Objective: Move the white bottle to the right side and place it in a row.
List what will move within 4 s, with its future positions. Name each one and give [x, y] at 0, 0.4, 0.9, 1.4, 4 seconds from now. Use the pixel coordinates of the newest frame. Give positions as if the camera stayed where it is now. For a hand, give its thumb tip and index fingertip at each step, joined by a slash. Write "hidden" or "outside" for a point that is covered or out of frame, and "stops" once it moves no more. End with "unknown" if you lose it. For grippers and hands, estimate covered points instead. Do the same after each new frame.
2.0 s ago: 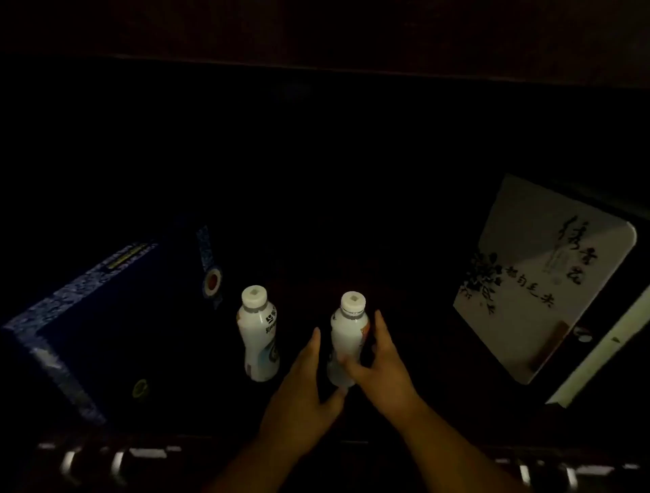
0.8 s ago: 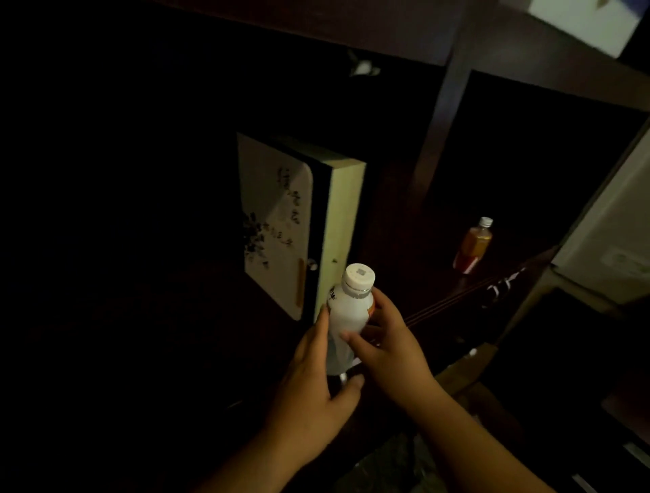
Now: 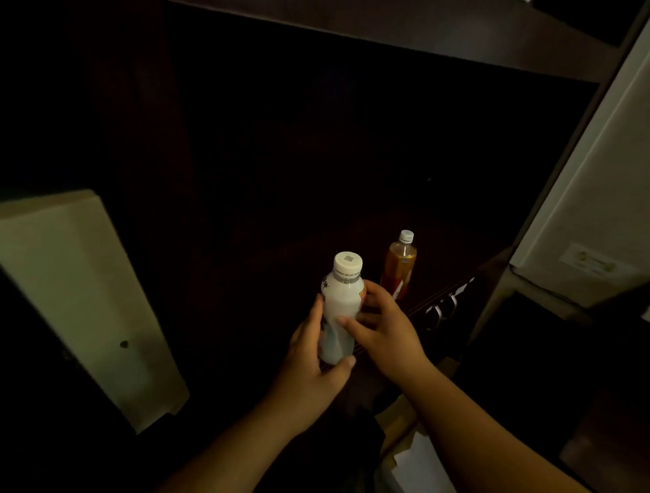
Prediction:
white plastic bottle: [341, 308] [361, 278] [365, 268] [372, 271] [372, 271]
left hand: [353, 356]/[319, 290] [375, 311]/[345, 265] [380, 300]/[355, 260] [353, 285]/[336, 262] outside
right hand: [338, 319]/[353, 279] [361, 289]/[365, 257] [366, 276]/[365, 249] [378, 288]/[381, 261] outside

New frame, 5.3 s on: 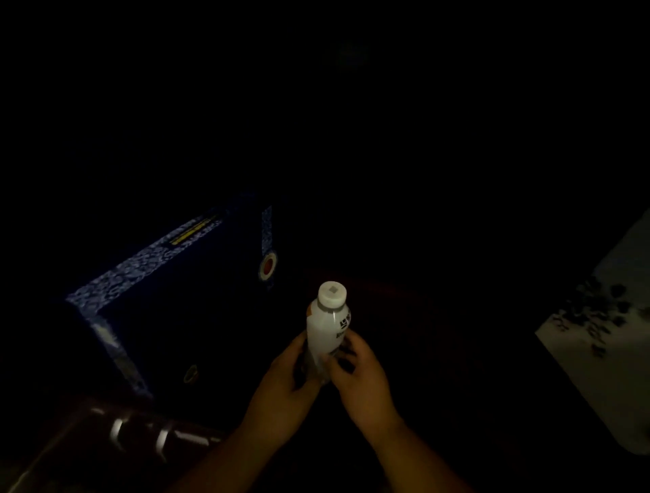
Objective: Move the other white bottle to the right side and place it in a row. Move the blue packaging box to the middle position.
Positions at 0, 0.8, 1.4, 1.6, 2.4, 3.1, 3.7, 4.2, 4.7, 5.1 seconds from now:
white plastic bottle: [327, 331] outside outside outside outside outside stops
blue packaging box: [183, 300] [183, 300] [183, 300] [183, 300] [183, 300] [183, 300] [183, 300] [183, 300] [183, 300] [198, 290]
left hand: [328, 368]/[326, 325] outside outside outside outside outside unknown
right hand: [322, 357]/[329, 328] outside outside outside outside outside outside outside [319, 305]/[311, 294] [277, 195]/[282, 211]

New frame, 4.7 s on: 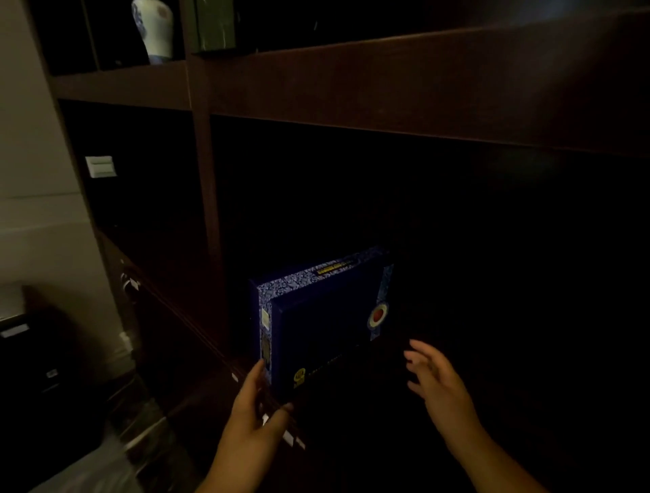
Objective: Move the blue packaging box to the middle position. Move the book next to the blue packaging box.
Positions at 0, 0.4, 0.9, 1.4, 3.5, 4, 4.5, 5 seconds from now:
blue packaging box: [325, 320] [323, 314] [324, 317] [351, 337] [359, 344] stops
left hand: [290, 407]/[268, 353] [306, 359]/[269, 306] [297, 363]/[260, 304] [285, 329]/[288, 290] outside outside outside outside
right hand: [414, 354]/[409, 341] [400, 257]/[401, 271] [420, 267]/[427, 272] [446, 371]/[459, 349] outside outside outside outside

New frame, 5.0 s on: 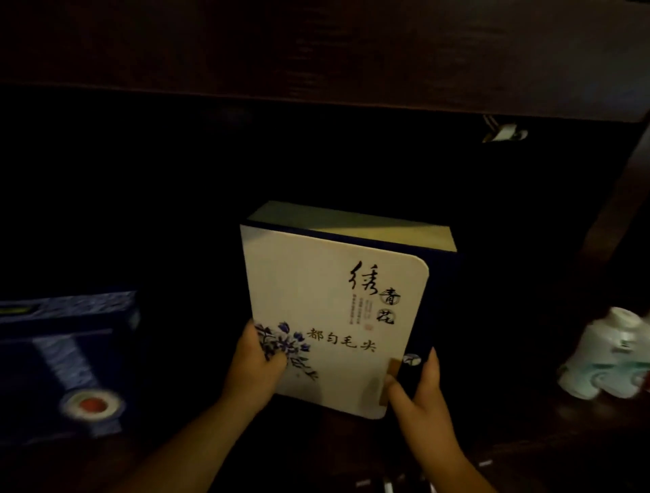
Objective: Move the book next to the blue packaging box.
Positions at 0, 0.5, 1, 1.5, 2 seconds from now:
white and blue book-shaped box: [343, 313] [294, 330] [258, 316] stops
left hand: [280, 355]/[264, 318] [222, 404]/[205, 351] [188, 392]/[179, 340] [185, 394]/[176, 340] [186, 397]/[174, 343]
right hand: [386, 376]/[416, 327] [343, 371]/[367, 324] [307, 364]/[330, 322] stops

